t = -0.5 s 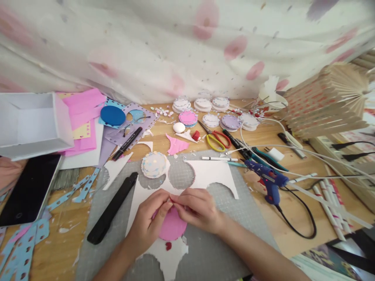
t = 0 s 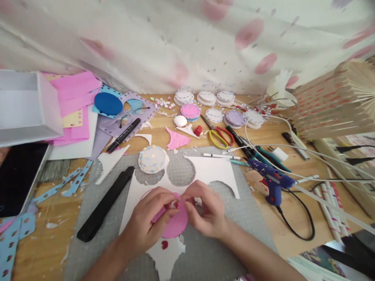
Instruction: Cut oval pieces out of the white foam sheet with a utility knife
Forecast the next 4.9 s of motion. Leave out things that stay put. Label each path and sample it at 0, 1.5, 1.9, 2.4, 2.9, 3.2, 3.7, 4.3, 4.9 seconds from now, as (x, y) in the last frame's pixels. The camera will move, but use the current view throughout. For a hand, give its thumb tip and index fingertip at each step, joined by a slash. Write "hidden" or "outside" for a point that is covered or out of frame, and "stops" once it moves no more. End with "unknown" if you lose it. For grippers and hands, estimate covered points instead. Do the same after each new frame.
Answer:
left hand: (173, 209)/(179, 206) (166, 203)/(176, 201) (166, 209)/(176, 202) (167, 212)/(174, 207) (168, 213)/(176, 208) (169, 212)/(177, 209) (170, 212)/(179, 205) (171, 211)/(176, 220) (170, 211)/(172, 223)
right hand: (186, 203)/(181, 203) (176, 204)/(179, 209) (174, 216)/(187, 220) (177, 213)/(185, 219) (179, 216)/(186, 220) (180, 211)/(187, 219) (182, 218)/(191, 221) (182, 217)/(191, 227) (178, 216)/(184, 228)

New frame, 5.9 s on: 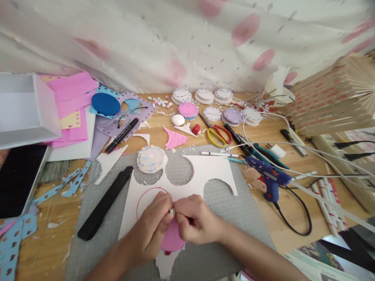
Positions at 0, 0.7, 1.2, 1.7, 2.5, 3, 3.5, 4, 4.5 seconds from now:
small red and white craft piece: (172, 211) (171, 211) (170, 207) (167, 205) (167, 205) (166, 203) (166, 199) (172, 202) (171, 203)
left hand: (171, 213)/(171, 225) (169, 214)/(172, 224) (167, 209)/(172, 219) (164, 207)/(165, 218) (165, 208)/(165, 220) (164, 202)/(160, 222) (165, 203)/(169, 202) (167, 204)/(171, 200) (169, 207)/(173, 203)
right hand: (182, 220)/(192, 223) (178, 223)/(187, 226) (175, 208)/(184, 218) (173, 211)/(164, 205) (173, 208)/(166, 206) (173, 208)/(165, 204) (178, 201)/(172, 196) (177, 200)/(170, 200) (178, 204)/(173, 204)

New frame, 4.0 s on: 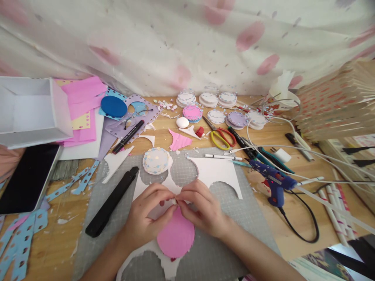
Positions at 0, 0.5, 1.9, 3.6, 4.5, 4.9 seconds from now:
right hand: (181, 200)/(175, 199) (183, 204)/(178, 204) (179, 201)/(176, 203) (178, 214)/(185, 222) (183, 213)/(190, 218) (181, 211)/(180, 211)

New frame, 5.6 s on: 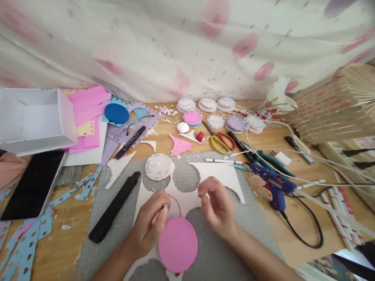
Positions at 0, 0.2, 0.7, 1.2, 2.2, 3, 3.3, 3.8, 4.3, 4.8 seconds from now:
small red and white craft piece: (166, 206) (168, 206) (163, 213) (166, 238) (174, 193) (175, 196) (175, 195) (178, 196) (177, 199) (175, 203)
left hand: (165, 207)/(166, 219) (167, 208)/(170, 214) (160, 217)/(162, 226) (164, 235)/(168, 249) (171, 198)/(177, 189) (170, 200)/(174, 196) (170, 200)/(175, 197) (173, 202)/(178, 198) (174, 201)/(178, 209) (174, 204)/(173, 216)
right hand: (202, 196)/(198, 198) (203, 193)/(198, 201) (191, 192)/(192, 203) (174, 247)/(163, 241) (181, 196)/(176, 194) (180, 199)/(174, 198) (179, 200)/(175, 201) (183, 201)/(180, 203) (183, 203)/(180, 205) (178, 210)/(181, 219)

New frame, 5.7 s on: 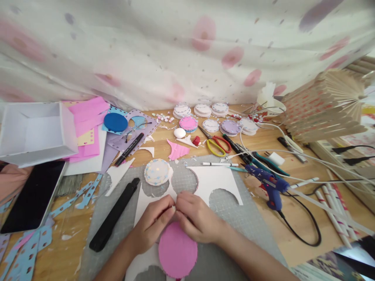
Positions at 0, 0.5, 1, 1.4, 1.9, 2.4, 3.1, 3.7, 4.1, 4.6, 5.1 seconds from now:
small red and white craft piece: (175, 207) (174, 208) (175, 210) (177, 212) (172, 207) (173, 213) (171, 208) (171, 210) (171, 211) (173, 213) (172, 199)
left hand: (175, 208)/(170, 220) (173, 209)/(171, 220) (175, 213)/(172, 224) (176, 214)/(175, 224) (168, 206)/(170, 221) (172, 215)/(173, 226) (168, 208)/(168, 223) (169, 211)/(173, 217) (169, 214)/(172, 221) (169, 209)/(166, 228) (168, 198)/(173, 210)
right hand: (178, 213)/(183, 221) (177, 213)/(183, 222) (180, 220)/(187, 222) (182, 222)/(190, 223) (184, 210)/(188, 222) (172, 214)/(183, 225) (181, 207)/(184, 213) (174, 216)/(172, 211) (174, 217)/(173, 213) (171, 223)/(176, 215) (173, 207)/(175, 199)

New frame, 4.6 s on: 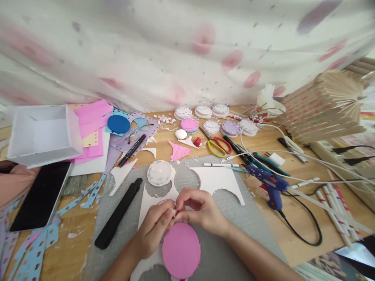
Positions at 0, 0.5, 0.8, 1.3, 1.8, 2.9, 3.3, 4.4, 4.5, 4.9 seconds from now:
small red and white craft piece: (176, 212) (175, 197) (176, 199) (177, 200) (179, 204) (178, 203) stops
left hand: (172, 208)/(169, 226) (171, 197)/(176, 208) (173, 197)/(181, 200) (180, 205)/(181, 201) (182, 210)/(182, 207) (180, 206)/(178, 202) (179, 204)/(178, 204) (175, 199)/(180, 206) stops
right hand: (174, 221)/(179, 213) (176, 205)/(178, 197) (179, 204)/(180, 203) (179, 199)/(182, 196) (178, 207)/(184, 203) (184, 207)/(188, 210) (180, 203)/(186, 207) (184, 202)/(178, 198) stops

